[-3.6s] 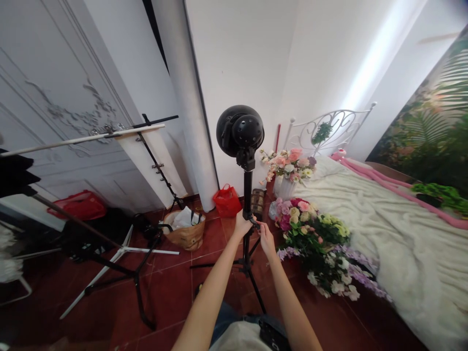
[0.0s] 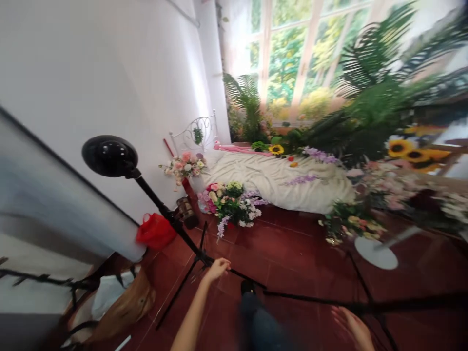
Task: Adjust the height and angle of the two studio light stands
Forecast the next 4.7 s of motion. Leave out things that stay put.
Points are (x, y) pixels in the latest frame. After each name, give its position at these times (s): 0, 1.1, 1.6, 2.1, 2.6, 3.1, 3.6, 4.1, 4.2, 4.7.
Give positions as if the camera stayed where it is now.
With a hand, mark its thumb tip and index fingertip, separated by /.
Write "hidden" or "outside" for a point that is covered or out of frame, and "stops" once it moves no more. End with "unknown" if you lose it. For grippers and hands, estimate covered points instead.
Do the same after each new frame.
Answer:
light stand with red-striped black LED light: (380, 308) (380, 308) hidden outside outside outside outside outside outside outside
left hand: (230, 264)/(231, 265) outside unknown

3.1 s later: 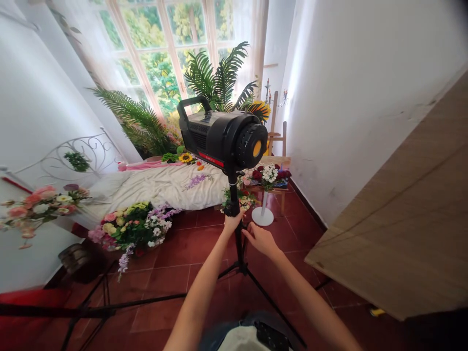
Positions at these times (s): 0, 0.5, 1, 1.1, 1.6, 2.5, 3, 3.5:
light stand with red-striped black LED light: (234, 205) (234, 207) (234, 206) (233, 206) (233, 208) (228, 211) (217, 228) hidden
left hand: (245, 209)/(243, 213) (243, 211)/(241, 215) (243, 213)/(241, 216) (242, 213)/(241, 216) (242, 213)/(240, 215) (235, 222)/(234, 217) unknown
right hand: (244, 231)/(248, 232) (242, 229)/(245, 233) (240, 227)/(243, 237) (241, 226)/(242, 239) (244, 223)/(238, 235) (235, 230)/(243, 230) unknown

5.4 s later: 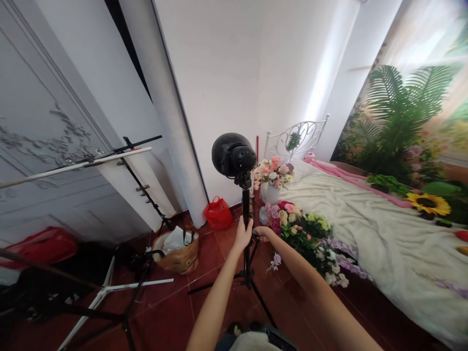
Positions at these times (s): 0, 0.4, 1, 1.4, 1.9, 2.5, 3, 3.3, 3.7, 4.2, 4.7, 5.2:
light stand with round black lamp: (246, 209) (246, 208) (246, 207) (247, 209) (247, 209) (246, 209) (247, 211) (246, 212) (247, 213) (248, 213) (253, 169) (252, 169)
left hand: (252, 221)/(251, 219) (251, 221)/(250, 219) (251, 220)/(250, 218) (251, 220)/(250, 218) (250, 221)/(250, 220) (250, 221)/(250, 219) (250, 221)/(250, 218) (251, 221)/(250, 218) (237, 221)/(238, 218) (248, 245)/(245, 232) (252, 227)/(250, 233) (252, 228)/(251, 232)

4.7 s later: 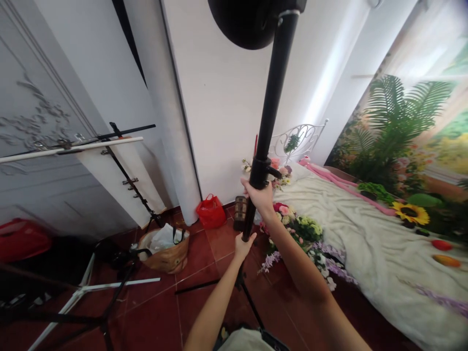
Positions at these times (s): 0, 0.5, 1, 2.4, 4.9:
light stand with round black lamp: (260, 172) (256, 171) (253, 171) (253, 172) (244, 167)
right hand: (242, 179)/(246, 187) (264, 227)/(258, 224) (262, 239)/(255, 237) unknown

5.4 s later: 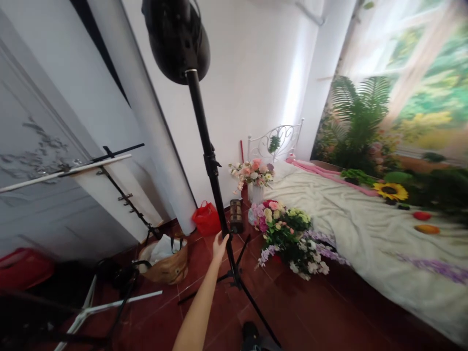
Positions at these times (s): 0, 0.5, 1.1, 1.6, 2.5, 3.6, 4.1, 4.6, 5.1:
light stand with round black lamp: (211, 164) (241, 243) stops
left hand: (229, 236)/(226, 234) outside unknown

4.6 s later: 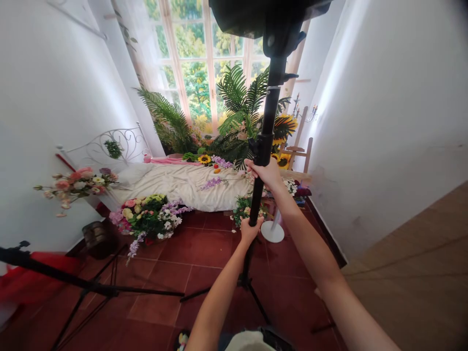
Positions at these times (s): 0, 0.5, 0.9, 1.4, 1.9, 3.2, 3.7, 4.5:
right hand: (246, 159)/(249, 170) (259, 208)/(265, 205) (260, 237)/(260, 247) (266, 240)/(263, 246) (271, 239)/(265, 248) (262, 243)/(264, 245) (261, 238)/(262, 244) (262, 241)/(257, 244)

